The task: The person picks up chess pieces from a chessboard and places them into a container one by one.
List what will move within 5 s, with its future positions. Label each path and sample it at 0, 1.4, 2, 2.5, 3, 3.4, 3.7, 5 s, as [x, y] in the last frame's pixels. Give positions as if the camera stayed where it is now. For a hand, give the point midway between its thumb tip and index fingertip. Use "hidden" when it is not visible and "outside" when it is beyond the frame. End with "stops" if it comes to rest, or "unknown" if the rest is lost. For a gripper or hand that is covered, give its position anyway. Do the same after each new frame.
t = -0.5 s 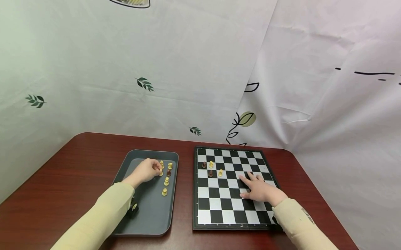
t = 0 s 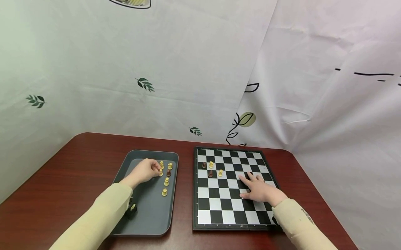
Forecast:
left hand: [155, 175] [157, 170] [172, 166] [188, 164] [200, 166] [208, 169] [210, 171] [209, 175]

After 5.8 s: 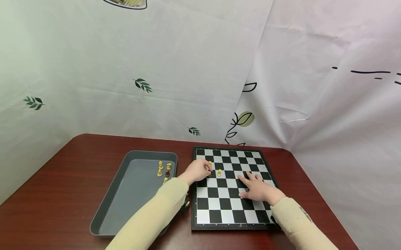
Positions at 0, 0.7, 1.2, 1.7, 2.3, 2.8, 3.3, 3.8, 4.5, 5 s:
dark brown chess pawn: [209, 174] [209, 174] [208, 174] [208, 174] [210, 175] [209, 176] [206, 178] [202, 177] [187, 175] [174, 173]
left hand: [207, 175] [207, 175] [207, 175] [206, 175] [208, 176] [206, 177] [204, 179] [199, 179] [184, 174] [170, 173]

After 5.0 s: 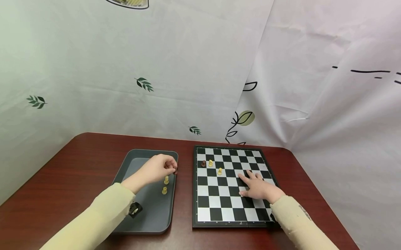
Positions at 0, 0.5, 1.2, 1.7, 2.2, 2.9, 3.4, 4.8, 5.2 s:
dark brown chess pawn: [175, 172] [166, 174] [163, 177] [161, 179] stops
left hand: [171, 172] [161, 174] [158, 178] [155, 180] [155, 181] [154, 181] [154, 180] [169, 175] [177, 171]

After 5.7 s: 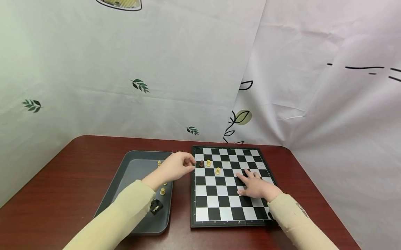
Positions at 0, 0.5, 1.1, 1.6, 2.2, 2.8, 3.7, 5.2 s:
left hand: [192, 168] [203, 167] [210, 168] [212, 170] [214, 171] [215, 171] [215, 172] [213, 177]

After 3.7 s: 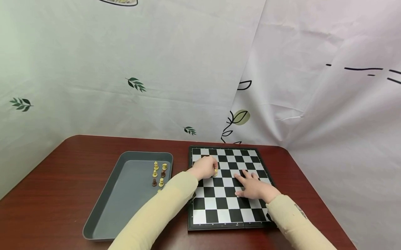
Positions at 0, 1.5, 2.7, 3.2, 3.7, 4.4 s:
cream chess pawn: [216, 172] [212, 175] [196, 183] [183, 182] [169, 183] [157, 185]
left hand: [213, 173] [211, 179] [194, 187] [180, 186] [165, 187] [153, 189]

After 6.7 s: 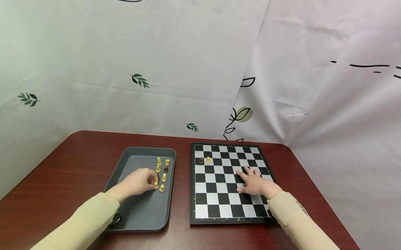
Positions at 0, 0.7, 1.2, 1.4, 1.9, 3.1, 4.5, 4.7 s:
left hand: [152, 189] [152, 185] [157, 181] [159, 179] [170, 173] [196, 161] stops

